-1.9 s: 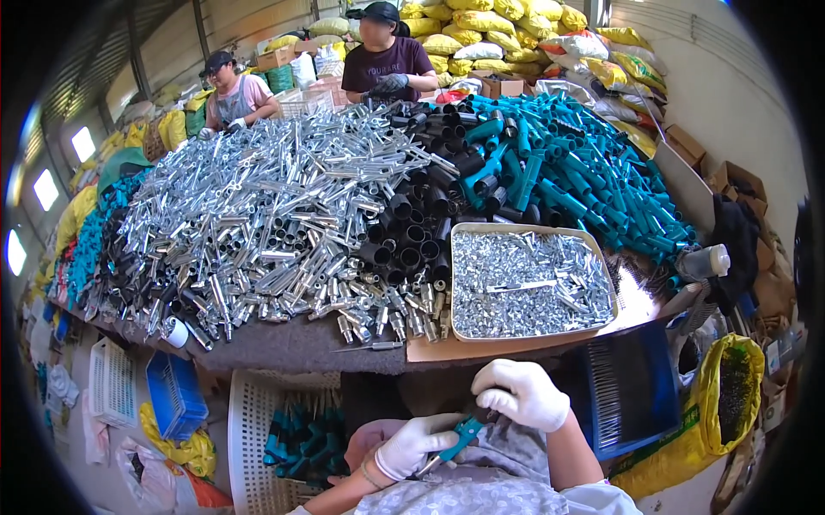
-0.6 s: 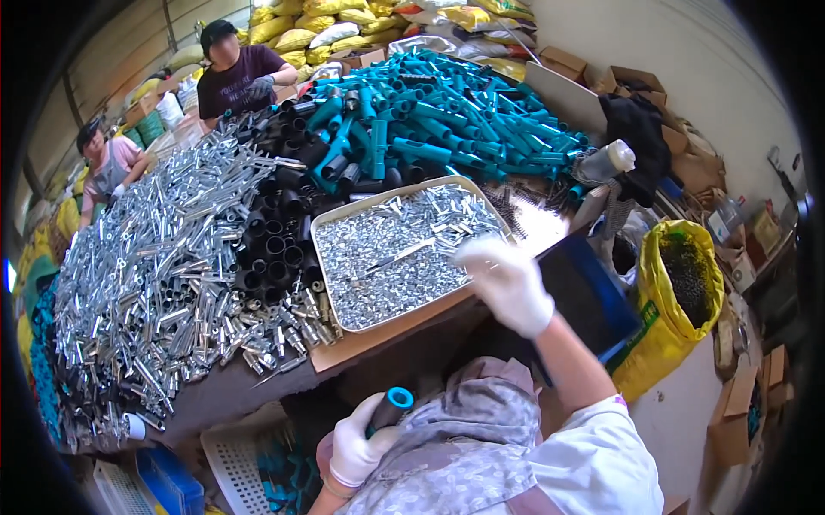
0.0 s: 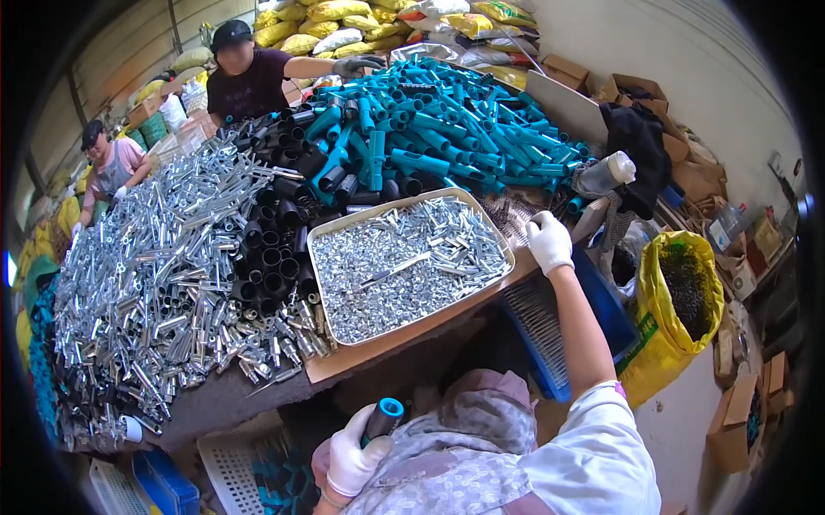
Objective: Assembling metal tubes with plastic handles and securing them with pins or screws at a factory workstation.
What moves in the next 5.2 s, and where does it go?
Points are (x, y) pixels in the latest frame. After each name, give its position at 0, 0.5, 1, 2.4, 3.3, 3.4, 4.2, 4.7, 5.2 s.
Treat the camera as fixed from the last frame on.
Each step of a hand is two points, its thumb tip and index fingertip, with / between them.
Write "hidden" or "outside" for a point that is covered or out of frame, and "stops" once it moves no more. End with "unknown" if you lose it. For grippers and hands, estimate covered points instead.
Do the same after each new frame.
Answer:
teal tool body with black collar and metal tube: (382, 420) (363, 406) (348, 410) (328, 429) (363, 452) (365, 456) (340, 438) (355, 442) (382, 450)
teal plastic pistol-grip handle: (376, 157) (376, 157) (376, 157) (376, 223) (382, 446) (381, 453) (342, 412) (354, 436) (397, 438)
small coil spring: hidden (389, 392) hidden (347, 395) hidden hidden hidden hidden hidden
left hand: (398, 441)/(381, 411) (381, 425)/(362, 393) (375, 427)/(349, 388) (347, 448)/(328, 408) (370, 471)/(361, 434) (371, 474)/(371, 439) (354, 459)/(338, 434) (346, 453)/(331, 433) (362, 455)/(354, 441)
right hand: (529, 223)/(532, 222) (403, 399)/(390, 389) (358, 402)/(350, 386) (407, 218)/(384, 197) (396, 440)/(387, 426) (403, 458)/(383, 440) (376, 379)/(356, 364) (383, 381)/(360, 346) (409, 356)/(383, 330)

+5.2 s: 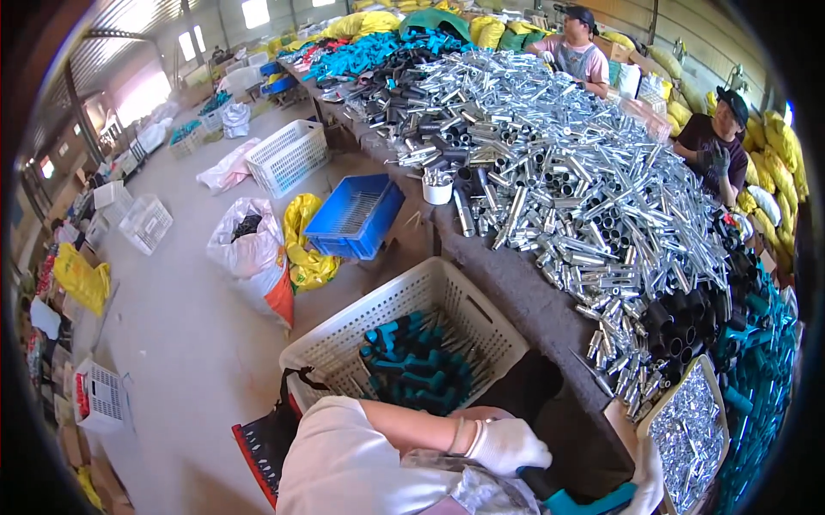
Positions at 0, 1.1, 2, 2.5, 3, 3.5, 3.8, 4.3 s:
teal tool body with black collar and metal tube: (535, 480) (586, 482) (584, 468) (579, 471) (572, 491) stops
teal plastic pistol-grip handle: (586, 503) (559, 511) (593, 507) outside outside outside outside outside
stepped metal nozzle: hidden hidden (592, 325) (583, 421) (578, 458) (562, 472) (557, 460) (567, 458)
left hand: (522, 462)/(538, 454) (563, 357)/(571, 345) (594, 334)/(602, 323) (589, 433)/(584, 417) (575, 473)/(587, 460) (546, 478)/(569, 471) (549, 472)/(565, 466) (554, 462)/(569, 459)
right hand: (650, 483)/(656, 452) (568, 489)/(576, 475) (572, 466)/(592, 442) (565, 464)/(589, 449) (562, 489)/(562, 472) (551, 499)/(558, 476) (549, 495)/(562, 474) (552, 493)/(564, 474)

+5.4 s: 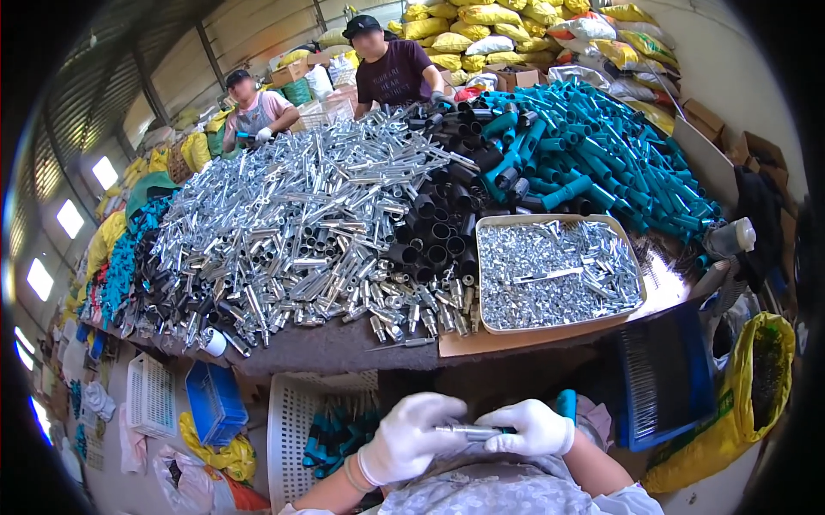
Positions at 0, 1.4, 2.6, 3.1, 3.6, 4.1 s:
teal tool body with black collar and metal tube: (503, 433) (470, 421) hidden hidden hidden hidden
teal plastic pistol-grip handle: (566, 407) (485, 412) hidden hidden hidden hidden
left hand: (449, 442)/(459, 431) (478, 431)/(485, 403) (507, 420)/(501, 405) (495, 420)/(491, 419) (512, 409)/(508, 405) (504, 414)/(501, 405)
right hand: (486, 446)/(479, 425) (490, 404)/(490, 401) (498, 388)/(495, 392) (487, 386)/(487, 388) (497, 381)/(495, 377) (498, 385)/(500, 381)

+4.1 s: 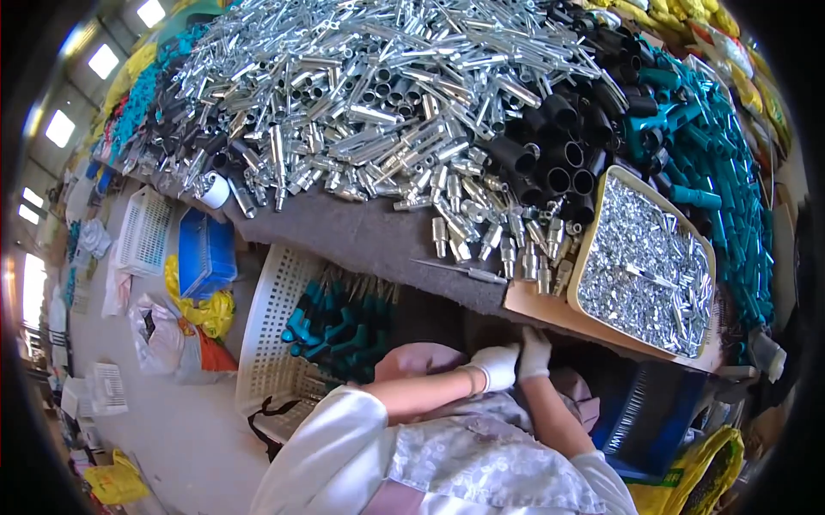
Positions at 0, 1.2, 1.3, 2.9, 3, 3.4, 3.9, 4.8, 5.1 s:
teal tool body with black collar and metal tube: hidden hidden hidden hidden hidden (603, 411) (470, 368) hidden hidden
stepped metal nozzle: hidden hidden hidden hidden hidden (611, 362) (527, 322) hidden hidden
left hand: (514, 369)/(513, 355) (410, 311)/(417, 318) (409, 312)/(412, 325) (410, 324)/(409, 328) (413, 313)/(416, 323) (491, 380)/(506, 360) (420, 374)/(463, 361) (407, 321)/(406, 317) (387, 338)/(387, 338)
right hand: (518, 331)/(521, 327) (549, 360)/(546, 354) (588, 378)/(584, 369) (647, 396)/(642, 394) (533, 377)/(530, 375) (586, 418)/(603, 401) (401, 419)/(397, 411) (523, 395)/(519, 387) (525, 395)/(519, 384)

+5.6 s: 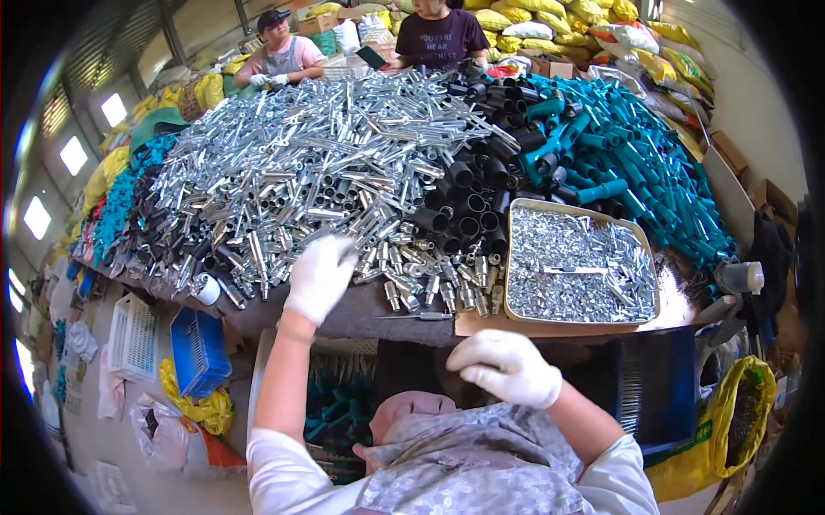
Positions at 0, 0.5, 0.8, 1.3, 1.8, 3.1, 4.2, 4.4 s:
silver metal outer tube: hidden hidden (334, 246) (457, 383) (490, 372) (491, 377) (513, 411) (506, 406)
slim silver metal tube: hidden hidden hidden hidden (423, 321) (449, 361) (490, 411) (483, 407)
left hand: (352, 255)/(352, 245) (326, 246)/(323, 237) (331, 253)/(323, 244) (350, 240)/(342, 231) (416, 335)/(416, 317) (448, 363)/(436, 328) (500, 417)/(503, 401) (492, 414)/(493, 401)
right hand: (464, 377)/(456, 366) (455, 399)/(447, 392) (450, 387)/(438, 386) (465, 371)/(440, 372) (487, 388)/(486, 369) (605, 325)/(604, 312) (639, 366)/(636, 362) (628, 370)/(626, 365)

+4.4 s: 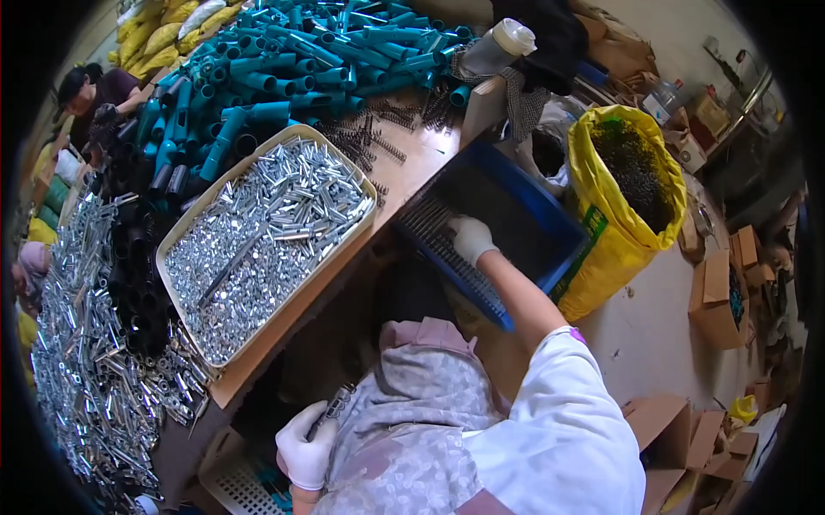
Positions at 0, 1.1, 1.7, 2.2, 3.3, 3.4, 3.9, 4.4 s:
silver metal outer tube: (338, 403) (306, 376) (271, 422) (304, 438) (314, 433) (315, 432) (319, 424) (318, 418)
slim silver metal tube: (318, 424) (303, 410) (275, 458) (291, 464) (300, 462) (302, 459) (306, 452) (308, 444)
thin metal pin rod: hidden (332, 399) (309, 432) (342, 372) (320, 415) (323, 414) (325, 404) hidden
left hand: (331, 423)/(323, 409) (325, 416)/(299, 387) (289, 453)/(264, 431) (308, 460)/(288, 446) (319, 459)/(299, 444) (320, 453)/(303, 438) (321, 446)/(305, 432) (321, 437)/(308, 427)
right hand: (451, 232)/(446, 228) (343, 395)/(343, 378) (311, 436)/(310, 428) (362, 362)/(356, 354) (317, 409)/(307, 383) (317, 400)/(304, 391) (323, 379)/(314, 387) (315, 387)/(303, 390)

